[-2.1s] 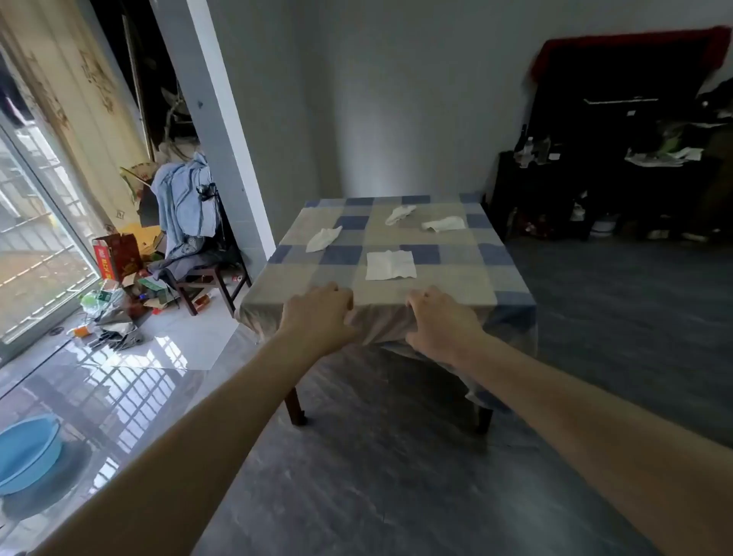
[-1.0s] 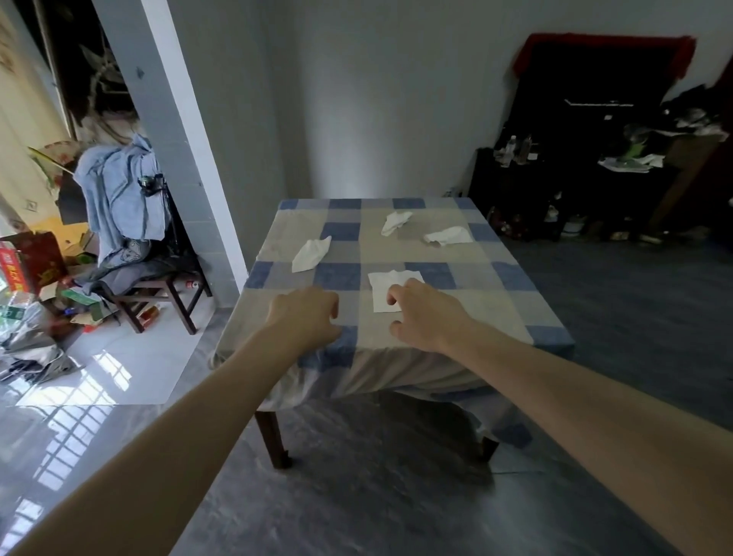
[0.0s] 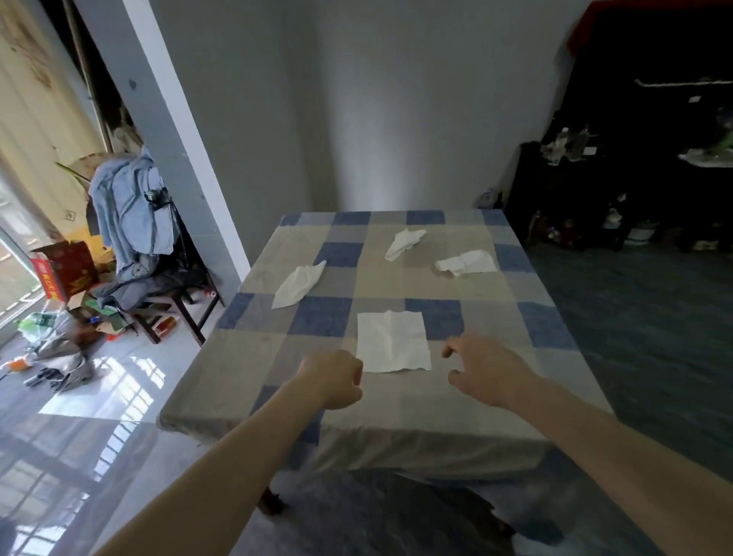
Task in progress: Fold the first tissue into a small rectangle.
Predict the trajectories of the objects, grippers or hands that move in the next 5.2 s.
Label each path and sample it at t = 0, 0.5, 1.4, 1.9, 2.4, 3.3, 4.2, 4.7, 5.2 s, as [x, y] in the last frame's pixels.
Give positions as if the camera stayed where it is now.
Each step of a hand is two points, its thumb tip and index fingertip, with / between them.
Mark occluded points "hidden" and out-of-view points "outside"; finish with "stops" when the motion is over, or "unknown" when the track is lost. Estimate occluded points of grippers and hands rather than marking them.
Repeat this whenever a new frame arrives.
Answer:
white paper tissue: [393, 340] [393, 340] [390, 339] [381, 325] [379, 328] [383, 325] [383, 331] [379, 323] [380, 332]
left hand: [362, 389]/[356, 381] [364, 367]/[368, 341] [360, 357]/[363, 355] [351, 331]/[350, 335] [346, 284]/[343, 287] [388, 320]/[377, 295] [378, 315]/[376, 302] [416, 289]/[414, 277] [367, 308]/[363, 297]
right hand: [446, 369]/[443, 352] [401, 350]/[402, 336] [402, 365]/[399, 348] [408, 344]/[404, 343] [402, 297]/[412, 298] [353, 311]/[377, 298] [385, 315]/[391, 306] unknown

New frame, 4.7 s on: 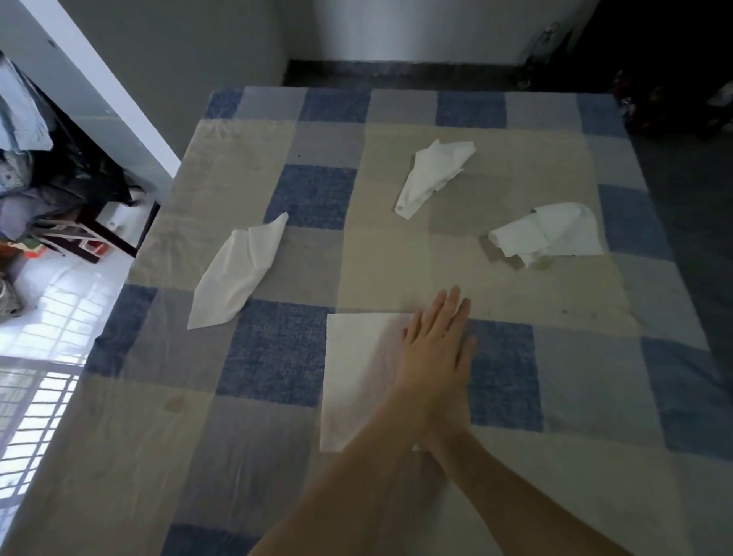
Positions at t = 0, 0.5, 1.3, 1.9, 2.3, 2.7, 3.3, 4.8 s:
left hand: [463, 335]/[459, 298] [361, 353]/[354, 317] [358, 354]/[353, 317] [387, 343]/[376, 309] [364, 382]/[365, 346] [358, 394]/[355, 351] [356, 388]/[355, 349] [345, 459]/[339, 441]

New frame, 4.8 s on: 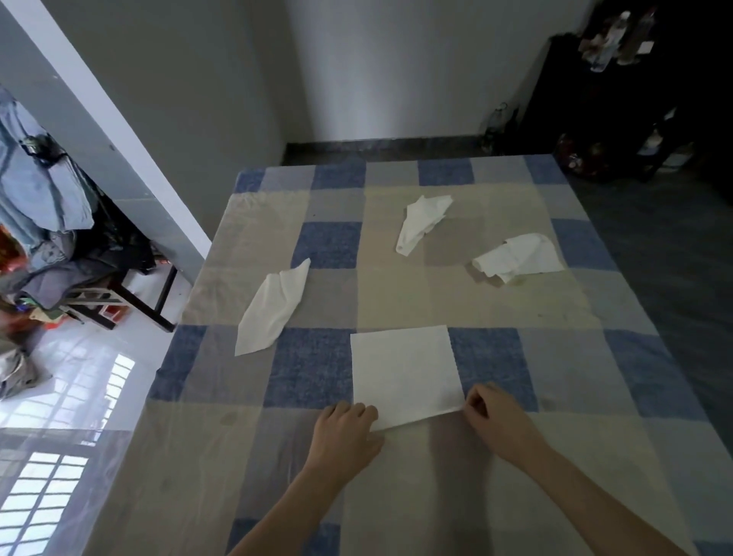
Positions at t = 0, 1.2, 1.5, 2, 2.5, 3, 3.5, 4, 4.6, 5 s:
white paper tissue: [405, 375] [403, 350] [403, 350] [410, 351] [406, 347] [408, 352] [398, 353] [409, 351] stops
left hand: [379, 447]/[372, 435] [360, 336]/[358, 334] [360, 334]/[357, 330] [408, 357]/[412, 338] [413, 371]/[402, 334] [396, 362]/[389, 332] [422, 360]/[422, 327] [417, 370]/[404, 337] [417, 369]/[404, 332] [418, 366]/[403, 330]
right hand: [467, 407]/[474, 414] [444, 335]/[446, 329] [442, 334]/[446, 323] [443, 334]/[449, 321] [413, 314]/[413, 299] [427, 355]/[430, 327] [429, 355]/[431, 330] [425, 353]/[429, 327] [438, 345]/[445, 342] [434, 353]/[435, 347]

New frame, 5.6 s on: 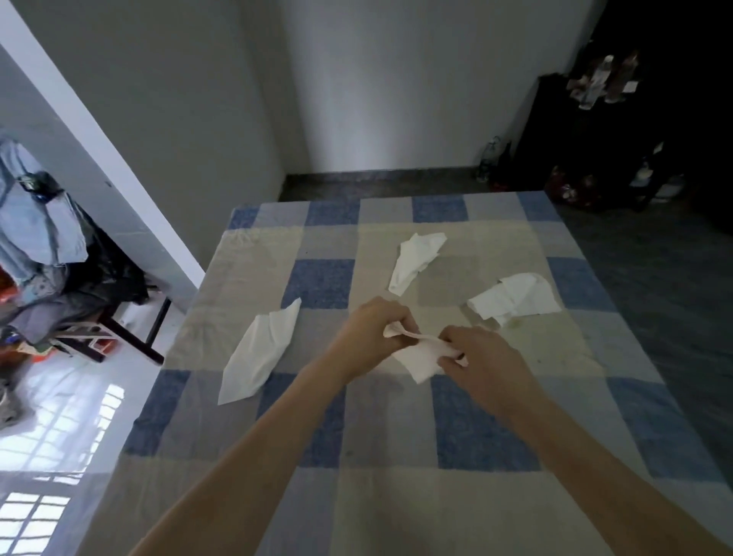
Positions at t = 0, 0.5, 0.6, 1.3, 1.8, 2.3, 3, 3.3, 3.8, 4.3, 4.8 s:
white paper tissue: [423, 354] [411, 501] [412, 501] [410, 457] [410, 458] [411, 457] [413, 459] [412, 458] [409, 457] [405, 458] [403, 462]
left hand: [414, 338]/[411, 335] outside/[400, 542] outside/[407, 521] [392, 469]/[377, 482] [393, 474]/[386, 469] [422, 477]/[433, 439] [424, 478]/[431, 441] [421, 480]/[424, 438] [420, 496]/[425, 441] [406, 485]/[409, 436] [394, 471]/[393, 429]
right hand: [443, 353]/[445, 348] outside/[434, 553] outside/[432, 540] [434, 452]/[440, 459] [432, 454]/[444, 452] [451, 451]/[454, 459] [432, 480]/[449, 482] [436, 474]/[443, 466] [398, 467]/[402, 425] [409, 466]/[416, 434] [423, 469]/[428, 439]

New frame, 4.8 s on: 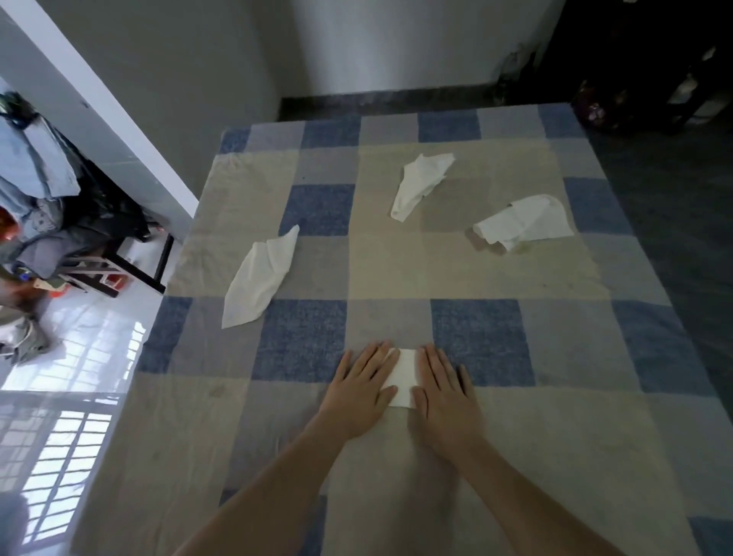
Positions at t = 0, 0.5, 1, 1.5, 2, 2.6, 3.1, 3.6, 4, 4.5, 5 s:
white paper tissue: [402, 377] [410, 381] [410, 381] [425, 413] [424, 417] [424, 400] stops
left hand: [393, 384]/[393, 348] [400, 384]/[396, 344] [400, 385]/[404, 340] [403, 424]/[413, 417] [406, 448]/[408, 429] [401, 400]/[393, 399] [399, 395]/[395, 394] [398, 394]/[396, 394] [399, 391]/[394, 391] [429, 457]/[430, 412] [412, 454]/[410, 411]
right hand: [421, 383]/[427, 358] [417, 386]/[427, 346] [420, 367]/[423, 361] [459, 443]/[443, 426] [457, 449]/[448, 436] [439, 408]/[447, 383] [442, 409]/[447, 385] [439, 409]/[450, 381] [443, 403]/[451, 387] [441, 400]/[453, 388] [448, 400]/[452, 376]

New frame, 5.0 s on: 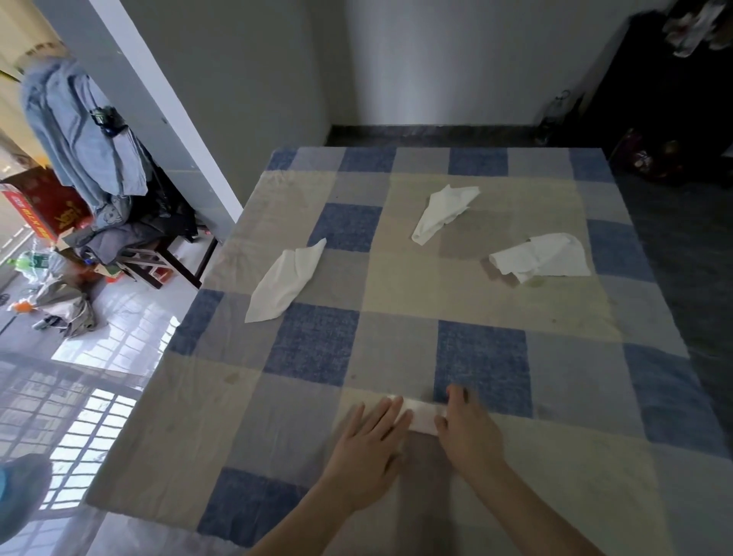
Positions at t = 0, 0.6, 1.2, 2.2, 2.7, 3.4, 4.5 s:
white paper tissue: [417, 416] [423, 417] [419, 415] [425, 431] [378, 426] [273, 410] [254, 415]
left hand: [400, 464]/[405, 423] [413, 445]/[401, 423] [417, 462]/[412, 422] [419, 426]/[415, 403] [363, 437]/[357, 455] [260, 394]/[253, 392] [221, 425]/[236, 397]
right hand: [442, 418]/[448, 396] [438, 438]/[446, 414] [438, 429]/[443, 414] [423, 419]/[434, 419] [386, 402]/[395, 410] [296, 411]/[300, 424] [287, 453]/[295, 399]

